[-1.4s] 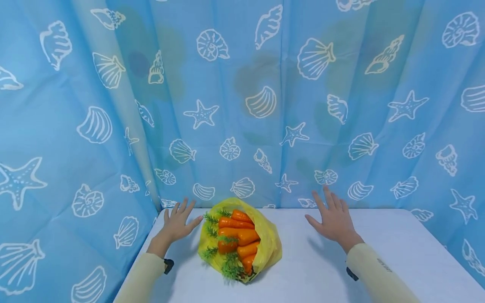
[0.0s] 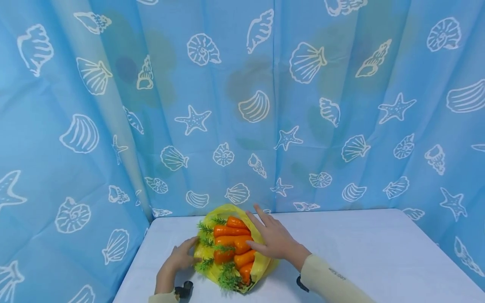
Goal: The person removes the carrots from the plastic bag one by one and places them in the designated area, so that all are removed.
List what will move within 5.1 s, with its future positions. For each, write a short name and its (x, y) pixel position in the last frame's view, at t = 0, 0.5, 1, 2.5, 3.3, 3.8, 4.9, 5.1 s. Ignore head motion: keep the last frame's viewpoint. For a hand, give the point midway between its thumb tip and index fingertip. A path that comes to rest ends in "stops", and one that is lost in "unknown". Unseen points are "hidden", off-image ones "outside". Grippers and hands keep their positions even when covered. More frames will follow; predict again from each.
slender orange toy carrot: (242, 243) (242, 243) (242, 243) (241, 244) (241, 246) (240, 246) (235, 229) (237, 224)
right hand: (250, 223) (241, 225) (238, 228) (239, 237) (239, 242) (238, 243) (231, 220) (232, 212)

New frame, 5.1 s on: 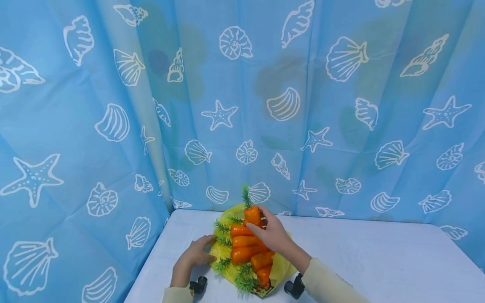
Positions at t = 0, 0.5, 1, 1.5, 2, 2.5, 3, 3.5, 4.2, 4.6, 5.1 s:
slender orange toy carrot: (257, 225) (270, 218) (286, 221) (295, 227) (300, 233) (308, 231) (310, 228) (313, 231) (304, 239) stops
right hand: (253, 212) (268, 201) (284, 204) (295, 211) (301, 222) (307, 224) (313, 216) (315, 219) (307, 227) stops

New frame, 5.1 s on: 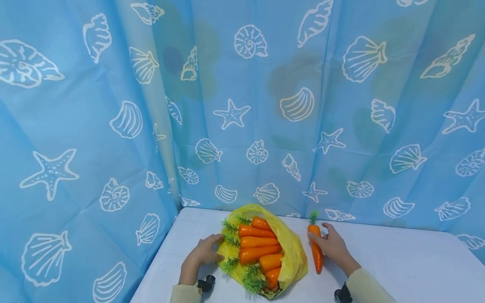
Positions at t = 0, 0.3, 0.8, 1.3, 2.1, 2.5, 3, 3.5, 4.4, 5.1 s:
right hand: (317, 228) (321, 223) (318, 217) (308, 221) (286, 232) (273, 234) (261, 237) (260, 242) (266, 253) (270, 271)

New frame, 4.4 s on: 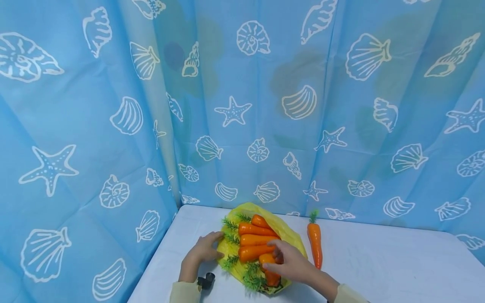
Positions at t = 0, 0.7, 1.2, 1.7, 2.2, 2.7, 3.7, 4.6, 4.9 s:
thick orange toy carrot: (273, 276) (277, 272) (276, 272) (280, 270) (280, 271) (278, 273) (277, 256) (285, 243) (288, 238)
right hand: (266, 251) (270, 269) (271, 262) (276, 262) (277, 268) (275, 272) (272, 253) (280, 231) (284, 224)

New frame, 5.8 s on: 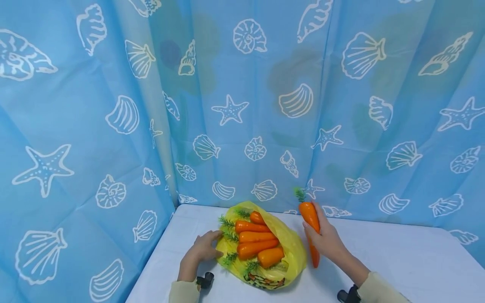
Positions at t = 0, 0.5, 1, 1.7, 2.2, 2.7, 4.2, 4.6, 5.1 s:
thick orange toy carrot: (312, 223) (325, 223) (332, 226) (332, 232) (334, 236) (332, 240) (328, 242) stops
right hand: (308, 209) (321, 211) (330, 216) (330, 219) (331, 224) (331, 228) stops

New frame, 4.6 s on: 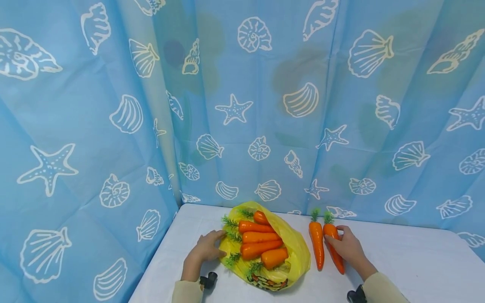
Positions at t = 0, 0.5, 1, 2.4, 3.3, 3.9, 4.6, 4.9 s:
right hand: (333, 231) (333, 230) (338, 227) (310, 221) (285, 229) (270, 239) (270, 249) (271, 252)

